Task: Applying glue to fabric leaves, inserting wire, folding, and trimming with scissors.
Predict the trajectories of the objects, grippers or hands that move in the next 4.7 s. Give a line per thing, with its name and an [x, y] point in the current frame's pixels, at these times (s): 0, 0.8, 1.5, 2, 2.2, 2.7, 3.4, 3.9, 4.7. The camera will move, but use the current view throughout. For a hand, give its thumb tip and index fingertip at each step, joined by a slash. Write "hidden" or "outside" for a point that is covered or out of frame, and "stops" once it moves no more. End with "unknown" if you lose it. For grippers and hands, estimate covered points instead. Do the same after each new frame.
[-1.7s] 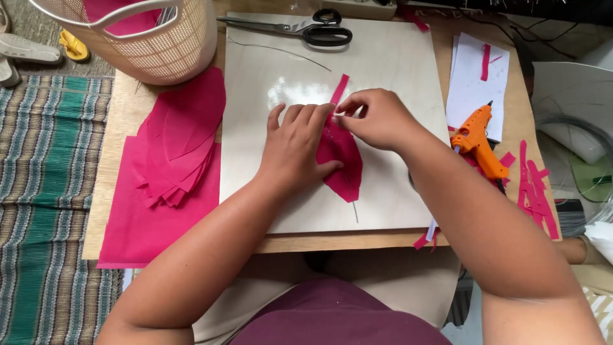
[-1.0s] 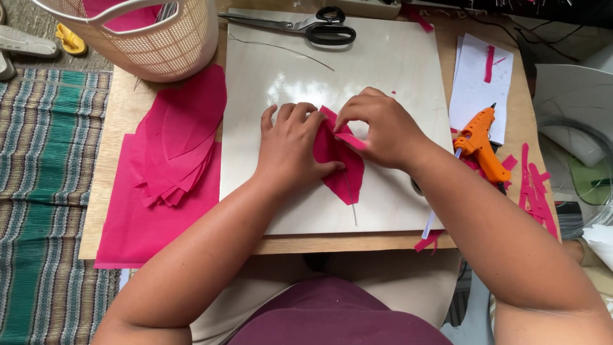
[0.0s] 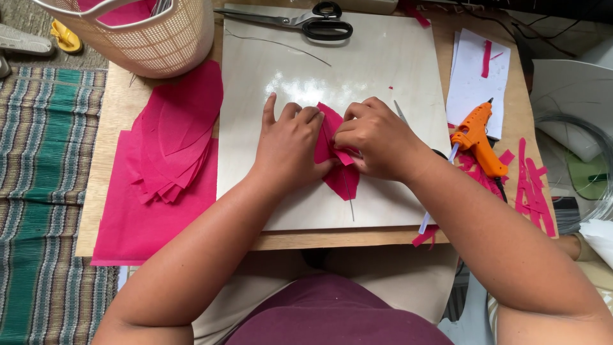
left hand: [327, 161]/[318, 120] [320, 155]/[322, 127] [332, 175]/[326, 134] [332, 182]/[325, 141] [329, 190]/[327, 141] [334, 185]/[322, 123] [335, 193]/[325, 122] [339, 191]/[323, 110] [328, 159]/[327, 133]
right hand: [338, 151]/[338, 149] [341, 153]/[337, 152] [349, 160]/[339, 155] [351, 161]/[340, 154] [351, 160]/[340, 154] [350, 157]/[340, 155] [350, 159]/[341, 155] [346, 150]/[340, 146] [337, 124]/[334, 117]

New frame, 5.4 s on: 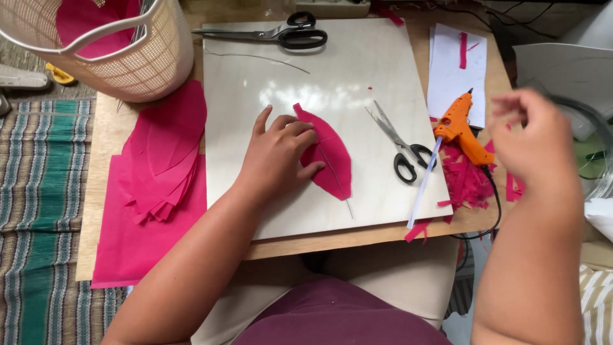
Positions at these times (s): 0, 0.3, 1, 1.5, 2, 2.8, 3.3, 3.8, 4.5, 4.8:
pink fabric leaf with wire and strip: [326, 154] [330, 154] [344, 156] [344, 156] [344, 156] [344, 156] [344, 156] [344, 156] [333, 157] [336, 164]
orange hot glue gun: [458, 122] [456, 122] [468, 109] [445, 133] [454, 145] [446, 148] [437, 148] [471, 155] [473, 143] [429, 165]
left hand: [321, 168]/[314, 145] [328, 166]/[311, 149] [368, 171]/[347, 157] [420, 211]/[417, 237] [422, 212]/[415, 243] [413, 203]/[409, 236] [407, 198]/[402, 229] [373, 181]/[372, 173] [340, 172]/[341, 165] [321, 147]/[318, 139]
right hand: [501, 122]/[493, 103] [456, 146]/[473, 124] [475, 144]/[506, 94] [438, 166]/[495, 128] [451, 156]/[509, 145] [451, 160]/[499, 152] [434, 161]/[484, 152] [436, 162]/[520, 140] [463, 170]/[441, 172] [434, 175]/[418, 180]

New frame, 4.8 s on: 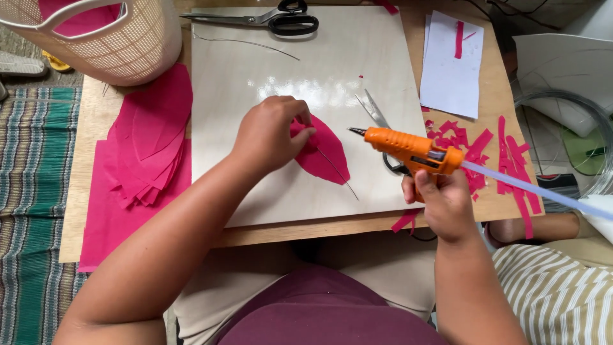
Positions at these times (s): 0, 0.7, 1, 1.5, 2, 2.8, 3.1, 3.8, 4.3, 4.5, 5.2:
orange hot glue gun: [415, 151] [361, 149] [356, 146] [348, 146] [349, 146] [348, 144] [348, 144] [350, 146] [352, 148] [353, 148] [358, 152]
left hand: [307, 133]/[304, 125] [279, 116]/[290, 117] [293, 124]/[290, 121] stops
right hand: [418, 162]/[403, 167] [371, 160]/[367, 177] [365, 160]/[364, 169] [360, 160]/[360, 166] [359, 160]/[362, 167] [358, 157]/[362, 161] [356, 157]/[361, 161] [361, 158]/[367, 162] [360, 160]/[368, 167] [361, 159]/[369, 168] [364, 163]/[374, 174]

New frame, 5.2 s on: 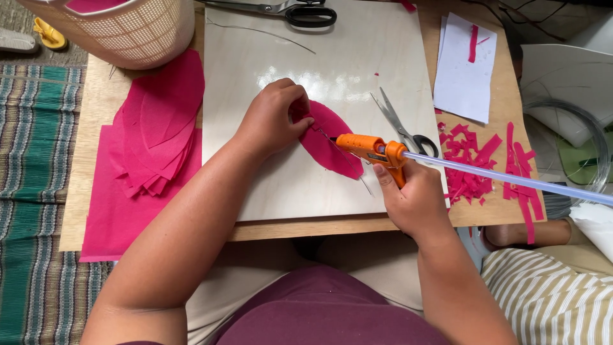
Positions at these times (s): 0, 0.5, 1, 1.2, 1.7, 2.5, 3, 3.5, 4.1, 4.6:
orange hot glue gun: [373, 151] [374, 154] [376, 155] [378, 153] [381, 157] [383, 160] [380, 164] [404, 165] [466, 111] [457, 113]
left hand: [307, 122]/[305, 111] [306, 122]/[305, 110] [305, 122]/[305, 110] [305, 122]/[305, 110] [305, 122]/[305, 111] [306, 123]/[305, 111] [306, 122]/[305, 112] [305, 123]/[305, 111] [308, 121]/[303, 115] [301, 113]/[315, 105]
right hand: [380, 162]/[387, 174] [382, 168]/[388, 178] [384, 168]/[392, 180] [385, 168]/[394, 180] [389, 171]/[397, 186] [391, 174]/[402, 193] [383, 179]/[398, 194] [413, 192]/[420, 159] [470, 137]/[495, 109] [448, 119]/[461, 87]

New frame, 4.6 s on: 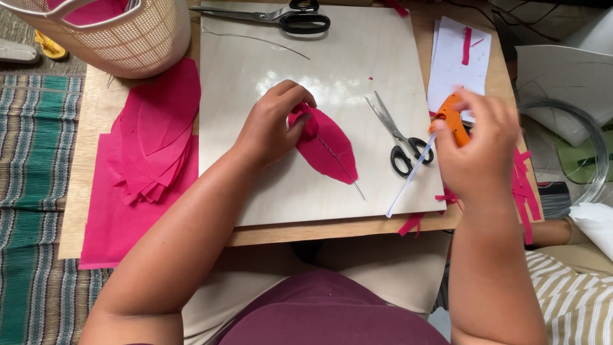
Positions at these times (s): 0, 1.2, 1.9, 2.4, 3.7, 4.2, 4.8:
left hand: [296, 118]/[310, 109] [304, 132]/[311, 132] [303, 139]/[314, 131] [303, 136]/[315, 132] [296, 139]/[319, 115] [300, 138]/[310, 119] [298, 141]/[326, 122]
right hand: [441, 122]/[453, 90] [339, 150]/[338, 150] [348, 160]/[345, 159] [345, 162]/[345, 161] [346, 161]/[330, 151] [347, 148]/[332, 146] [365, 167]/[353, 155]

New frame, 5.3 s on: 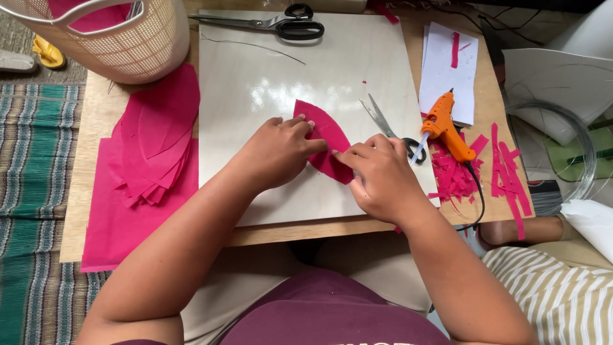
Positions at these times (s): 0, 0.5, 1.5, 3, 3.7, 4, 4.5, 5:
orange hot glue gun: [443, 122] [443, 122] [443, 122] [441, 121] [445, 116] [482, 99] [446, 132] [380, 165]
left hand: [300, 155]/[320, 146] [299, 153]/[321, 148] [332, 172]/[338, 158] [316, 143]/[323, 143] [319, 144]/[321, 141] [318, 143]/[321, 140] [314, 142]/[320, 141] [314, 142]/[317, 138]
right hand: [359, 180]/[341, 165] [355, 168]/[337, 159] [376, 182]/[348, 142] [459, 157]/[468, 125] [460, 141]/[467, 118] [486, 133]/[495, 108] [444, 159]/[427, 143] [384, 176]/[386, 197]

